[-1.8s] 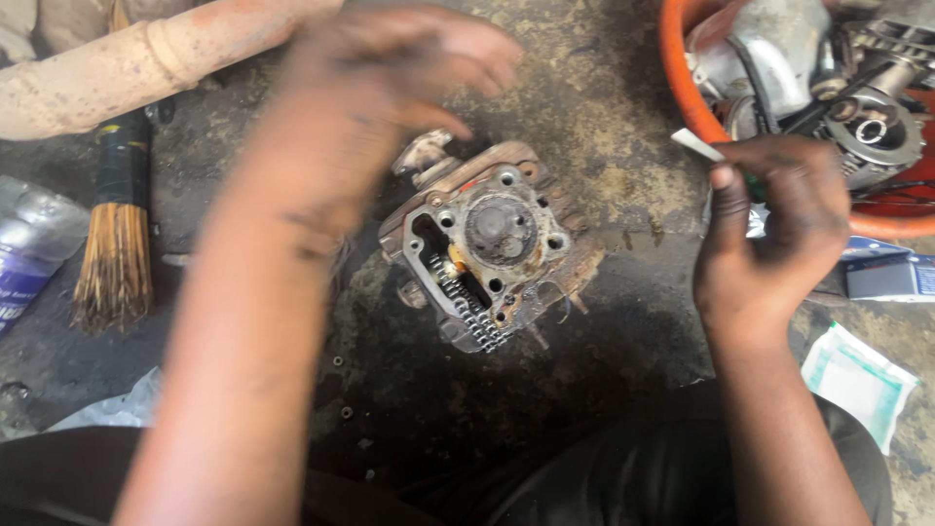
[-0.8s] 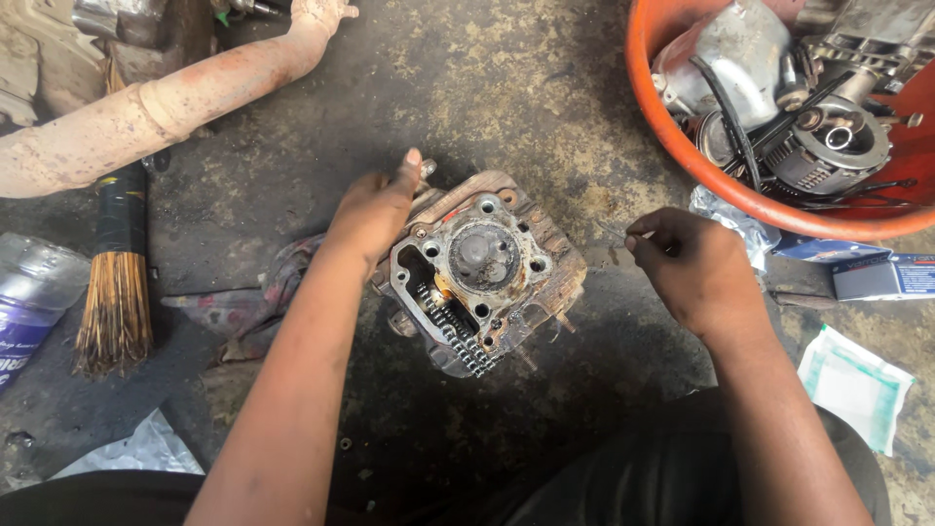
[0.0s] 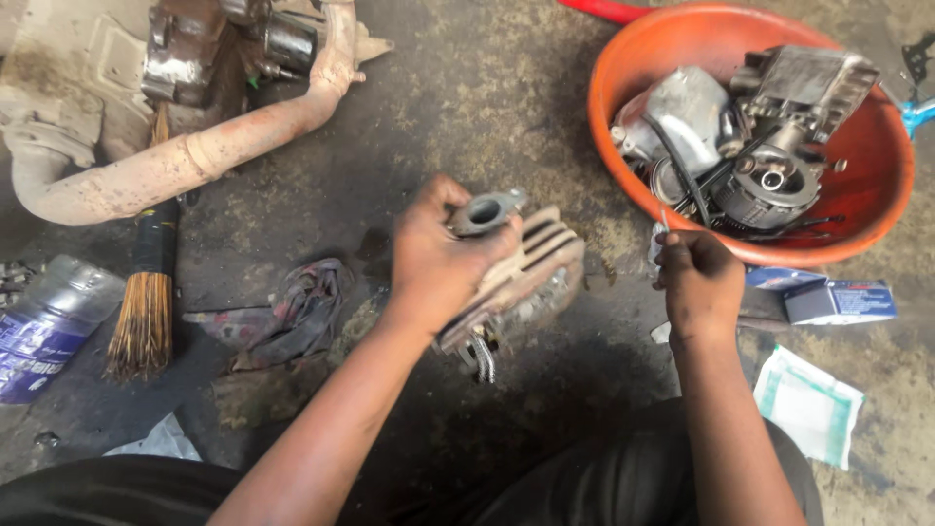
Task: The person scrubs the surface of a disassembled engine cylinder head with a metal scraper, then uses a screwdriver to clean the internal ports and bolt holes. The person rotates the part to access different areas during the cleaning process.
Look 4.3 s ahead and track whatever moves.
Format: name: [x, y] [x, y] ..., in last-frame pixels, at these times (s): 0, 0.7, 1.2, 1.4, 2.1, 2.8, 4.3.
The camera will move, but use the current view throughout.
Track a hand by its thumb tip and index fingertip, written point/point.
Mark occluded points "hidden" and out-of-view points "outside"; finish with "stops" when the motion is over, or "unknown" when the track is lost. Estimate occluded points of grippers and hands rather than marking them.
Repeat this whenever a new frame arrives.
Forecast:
finned engine cylinder head with timing chain: [504, 275] [479, 230] [436, 231] [437, 226] [422, 209] [390, 220] [402, 235]
green-handled flat screwdriver: [671, 241] [665, 220] [674, 225] [680, 226] [611, 232] [562, 260] [521, 259]
left hand: [514, 224]/[474, 214] [529, 239]/[504, 188] [409, 162]/[383, 145] [427, 165]/[400, 140] [422, 153]/[389, 110] [350, 153]/[322, 133] [309, 241]/[321, 178]
right hand: [670, 238]/[660, 243] [663, 220]/[652, 224] [674, 224]/[662, 229] [678, 226]/[669, 231] [611, 233]/[606, 238] [550, 258]/[554, 255] [519, 258]/[512, 263]

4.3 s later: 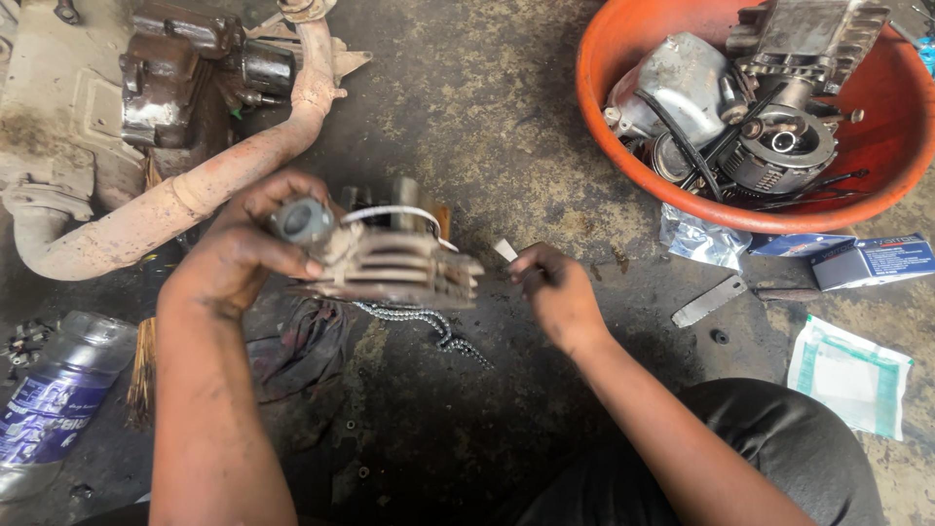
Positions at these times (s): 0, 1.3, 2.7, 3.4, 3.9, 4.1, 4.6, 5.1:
finned engine cylinder head with timing chain: [387, 256] [469, 302] [483, 324] [477, 335] [483, 309] [476, 294] [470, 312] [458, 337]
green-handled flat screwdriver: [523, 266] [565, 244] [582, 276] [619, 246] [619, 225] [640, 234] [584, 240] [533, 360]
left hand: [307, 269]/[314, 209] [388, 247]/[391, 265] [389, 279]/[391, 317] [488, 370]/[475, 251] [486, 340]/[439, 270] [491, 313]/[430, 262] [463, 347]/[413, 284] [457, 374]/[416, 318]
right hand: [520, 265]/[514, 270] [541, 224]/[556, 267] [564, 260]/[570, 302] [597, 245]/[606, 233] [612, 242]/[611, 202] [625, 229]/[634, 193] [565, 248]/[580, 240] [528, 364]/[545, 359]

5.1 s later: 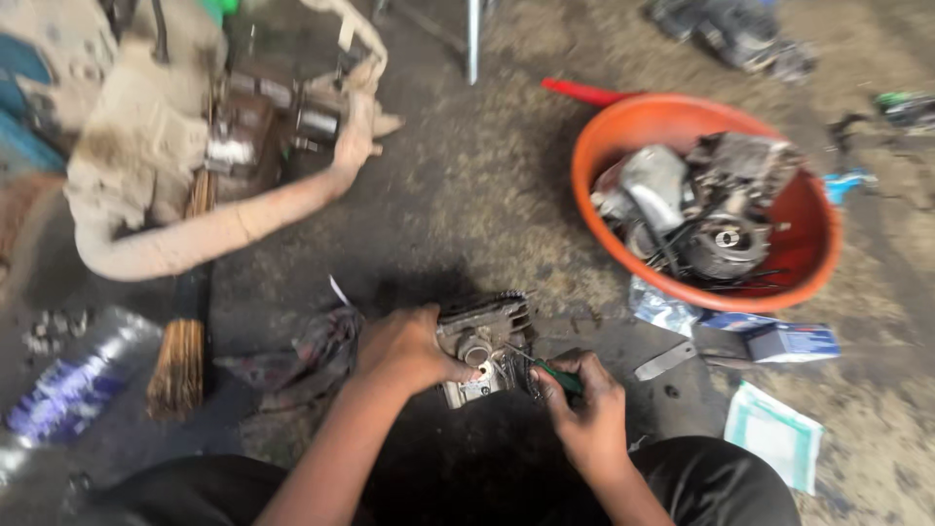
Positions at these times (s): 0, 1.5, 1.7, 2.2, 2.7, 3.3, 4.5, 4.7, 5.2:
finned engine cylinder head with timing chain: [476, 348] [482, 328] [485, 329] [485, 324] stops
green-handled flat screwdriver: [546, 371] [565, 360] [525, 366] [547, 371] [525, 359] [521, 344] [532, 339] [571, 300] [561, 253]
left hand: [476, 381]/[437, 330] [481, 371]/[440, 327] [483, 369]/[440, 325] [488, 361]/[443, 320] [495, 359]/[446, 327] stops
right hand: [541, 375]/[557, 370] [550, 357]/[559, 354] [525, 365]/[529, 360] [538, 357]/[544, 353] [518, 359]/[535, 358] [509, 363]/[526, 357] [519, 330]/[532, 328] [545, 300]/[556, 289] [605, 202]/[571, 228]

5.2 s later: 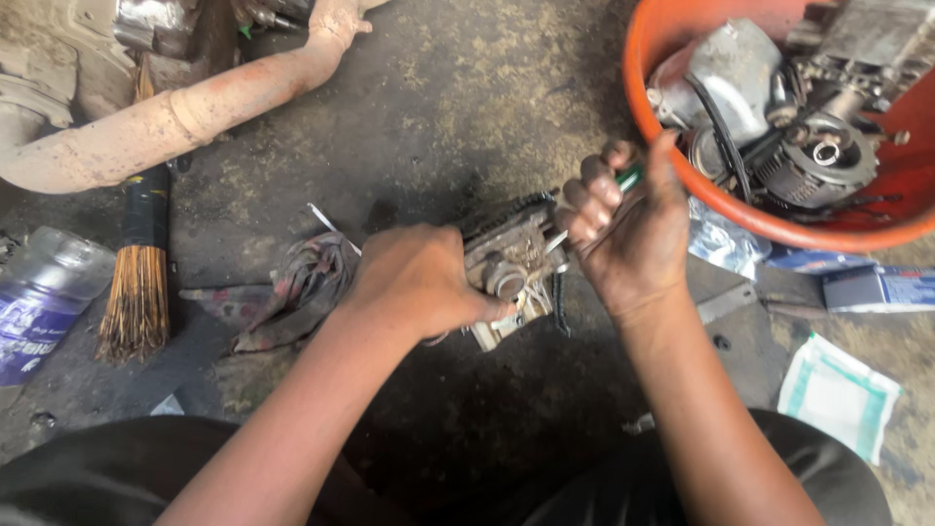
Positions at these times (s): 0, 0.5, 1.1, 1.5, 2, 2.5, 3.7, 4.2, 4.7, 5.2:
green-handled flat screwdriver: [602, 200] [604, 216] [676, 179] [620, 209] [611, 211] [614, 213] [600, 211] [616, 233] [580, 249] [647, 213]
left hand: [508, 319]/[443, 280] [511, 320]/[448, 273] [508, 321]/[448, 276] [511, 314]/[455, 273] [519, 310]/[457, 266] [513, 317]/[451, 271] [515, 320]/[454, 271] [513, 326]/[450, 279] [511, 321]/[454, 275] [509, 321]/[445, 280]
right hand: [674, 134]/[620, 167] [662, 150]/[646, 193] [735, 124]/[708, 179] [686, 141]/[664, 190] [682, 150]/[653, 198] [676, 153]/[645, 200] [661, 135]/[627, 206] [592, 240]/[596, 233] [547, 247]/[567, 252] [632, 211]/[647, 226]

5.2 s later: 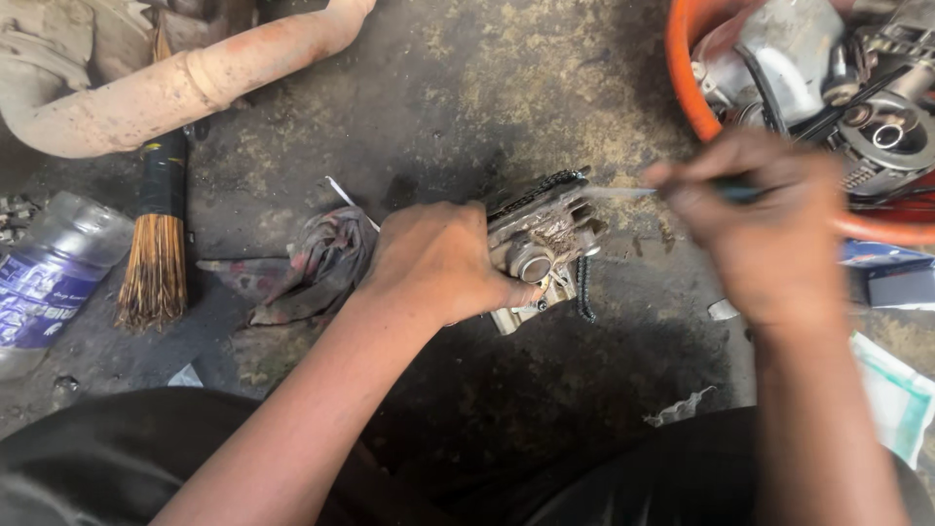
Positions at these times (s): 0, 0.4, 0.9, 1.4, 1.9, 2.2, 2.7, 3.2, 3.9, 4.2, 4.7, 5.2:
green-handled flat screwdriver: [690, 191] [626, 220] [614, 252] [583, 263] [584, 261] [577, 234] [597, 224] [586, 237] [609, 225] [591, 246] [613, 243] [612, 256]
left hand: [530, 305]/[464, 259] [533, 305]/[471, 258] [533, 302]/[473, 253] [541, 302]/[475, 251] [539, 305]/[472, 259] [537, 307]/[477, 262] [535, 310]/[473, 266] [537, 312]/[470, 260] [534, 310]/[468, 263] [538, 305]/[475, 254] [546, 306]/[480, 250] [548, 305]/[483, 252]
right hand: [672, 188]/[689, 205] [591, 207]/[624, 225] [588, 253]/[613, 252] [564, 256]/[584, 264] [559, 254]/[578, 264] [565, 247]/[569, 236] [601, 237]/[575, 237] [590, 249]/[566, 240] [618, 240]/[599, 233] [608, 265]/[573, 252] [624, 262]/[596, 244] [593, 248]/[605, 255]

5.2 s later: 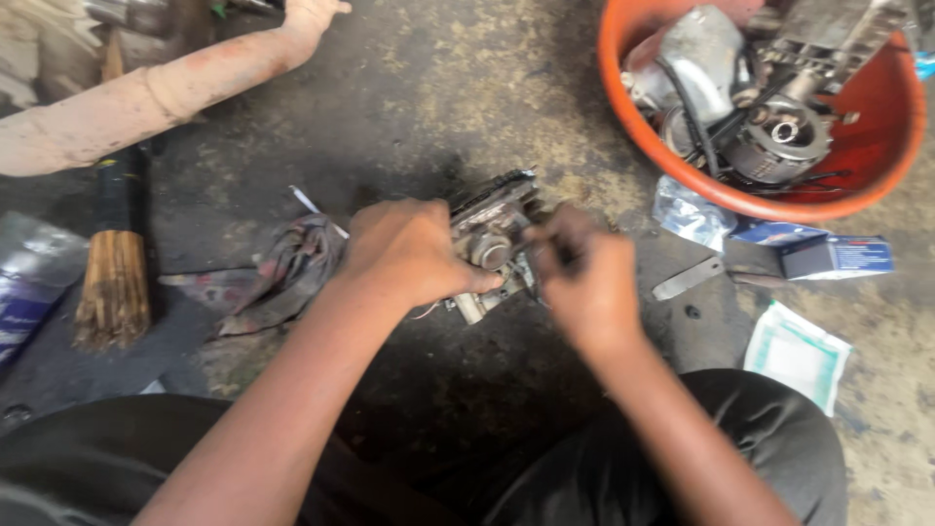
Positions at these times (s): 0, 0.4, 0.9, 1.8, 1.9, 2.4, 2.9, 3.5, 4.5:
green-handled flat screwdriver: [552, 248] [561, 247] [551, 245] [564, 227] [564, 225] [571, 230] [547, 234] [589, 229] [561, 228]
right hand: [536, 242]/[546, 247] [544, 237]/[551, 240] [543, 242]/[557, 249] [551, 229]/[559, 235] [550, 227]/[557, 233] [553, 234]/[557, 223] [529, 216]/[558, 232] [574, 223]/[581, 220] [551, 230]/[548, 216]

